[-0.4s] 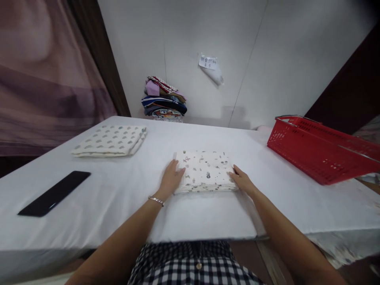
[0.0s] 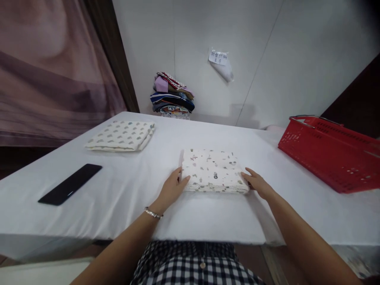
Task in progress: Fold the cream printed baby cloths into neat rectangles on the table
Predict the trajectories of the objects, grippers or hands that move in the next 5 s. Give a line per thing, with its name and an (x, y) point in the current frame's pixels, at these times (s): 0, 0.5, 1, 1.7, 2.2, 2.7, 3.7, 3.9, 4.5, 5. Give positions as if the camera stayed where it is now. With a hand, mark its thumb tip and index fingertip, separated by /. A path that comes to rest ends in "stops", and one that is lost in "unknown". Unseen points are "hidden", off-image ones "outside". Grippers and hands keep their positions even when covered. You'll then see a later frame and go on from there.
cream baby cloth with small mixed prints: (213, 170) (214, 170) (212, 170) (213, 170) (213, 168) (222, 176) (212, 183) (209, 181) (205, 184) (202, 184)
left hand: (187, 178)/(182, 168) (176, 189)/(193, 180) (176, 178)/(192, 172) (181, 184)/(191, 176) (184, 179)/(190, 172) (183, 148)/(186, 150) (187, 156)/(185, 163) (184, 158)/(182, 163) (183, 162)/(181, 161) (183, 162)/(182, 161)
right hand: (242, 172)/(245, 168) (247, 181)/(244, 171) (246, 186)/(239, 173) (243, 178)/(241, 166) (245, 176)/(242, 165) (256, 148)/(251, 152) (230, 161)/(234, 160) (221, 159)/(219, 157) (189, 158)/(186, 156) (188, 158)/(187, 158)

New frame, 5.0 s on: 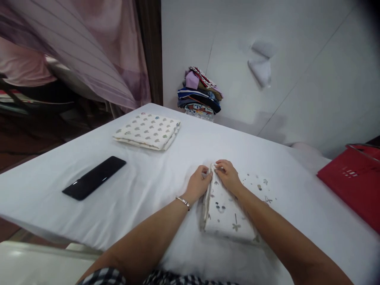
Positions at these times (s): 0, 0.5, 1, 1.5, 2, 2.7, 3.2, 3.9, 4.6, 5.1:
left hand: (211, 174)/(209, 171) (210, 174)/(209, 172) (211, 174)/(210, 168) (209, 174)/(210, 168) (207, 169)/(208, 167) (208, 173)/(206, 163) (210, 172)/(208, 163) stops
right hand: (217, 170)/(216, 170) (217, 168)/(216, 168) (217, 167)/(215, 164) (215, 166)/(212, 161) (218, 167)/(215, 164) (216, 167)/(213, 166) (217, 168)/(211, 165) (219, 170)/(217, 165) (220, 169)/(217, 167) (219, 172)/(212, 168)

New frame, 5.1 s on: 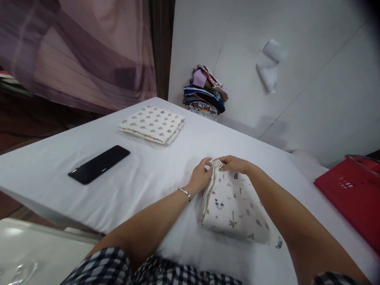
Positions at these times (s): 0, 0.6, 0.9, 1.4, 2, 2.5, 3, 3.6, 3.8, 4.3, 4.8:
cream baby cloth with small mixed prints: (236, 203) (234, 198) (232, 199) (234, 200) (233, 198) (231, 196) (232, 198) (230, 196) (230, 196) (232, 194) (238, 198)
left hand: (213, 169)/(212, 159) (211, 166)/(209, 170) (214, 176)/(209, 181) (215, 203)/(211, 193) (218, 185)/(209, 183) (213, 180)/(208, 183) (218, 174)/(210, 168) (212, 171)/(209, 170) (212, 170)/(209, 170) (213, 169)/(210, 170) (229, 177)/(224, 168)
right hand: (220, 170)/(213, 165) (219, 165)/(215, 159) (218, 163)/(215, 160) (215, 163)/(214, 160) (214, 163)/(213, 159) (214, 162)/(213, 159) (215, 160)/(213, 160) (213, 160)/(214, 161) (214, 160)/(216, 159) (242, 176)/(246, 169) (236, 193)/(237, 180)

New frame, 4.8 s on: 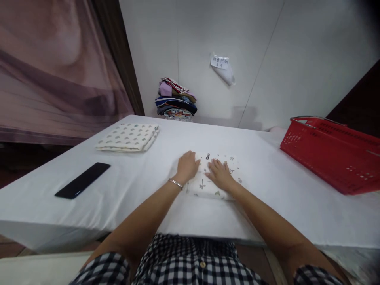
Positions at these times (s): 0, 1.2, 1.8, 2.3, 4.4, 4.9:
cream baby cloth with small mixed prints: (211, 176) (212, 175) (209, 175) (210, 176) (223, 160) (223, 158)
left hand: (198, 161)/(195, 156) (205, 160)/(199, 154) (201, 176)/(199, 168) (189, 177)/(188, 169) (211, 166)/(207, 167) (208, 160)/(203, 159)
right hand: (207, 172)/(209, 163) (220, 165)/(222, 160) (219, 183)/(220, 174) (226, 190)/(225, 180) (220, 142)/(217, 133) (238, 155)/(241, 148)

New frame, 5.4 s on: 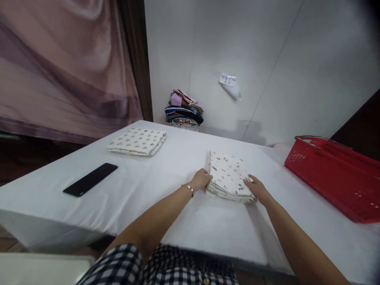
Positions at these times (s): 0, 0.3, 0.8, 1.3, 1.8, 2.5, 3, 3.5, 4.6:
cream baby cloth with small mixed prints: (229, 176) (228, 182) (226, 183) (226, 186) (226, 186) (225, 186) (224, 184) (224, 184) (227, 184)
left hand: (212, 178)/(208, 175) (209, 175)/(205, 176) (209, 158)/(211, 159) (209, 157)/(210, 155) (210, 156)/(212, 156) (208, 153)/(210, 154) stops
right hand: (244, 180)/(248, 176) (242, 182)/(244, 175) (219, 158)/(218, 155) (217, 160)/(217, 157) (216, 161)/(217, 157) (216, 160)/(216, 156) (211, 157)/(211, 155) (208, 160)/(211, 161) (212, 163)/(211, 165)

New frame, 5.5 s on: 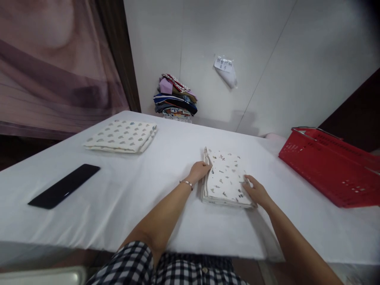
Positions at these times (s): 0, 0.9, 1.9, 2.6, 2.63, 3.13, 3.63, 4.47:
left hand: (211, 166)/(208, 170) (207, 170)/(205, 172) (208, 161)/(207, 163) (207, 153)/(206, 154) (207, 153)/(206, 154) (206, 148)/(206, 151) (205, 148)/(205, 147) (207, 154)/(206, 152)
right hand: (243, 184)/(243, 176) (247, 189)/(249, 183) stops

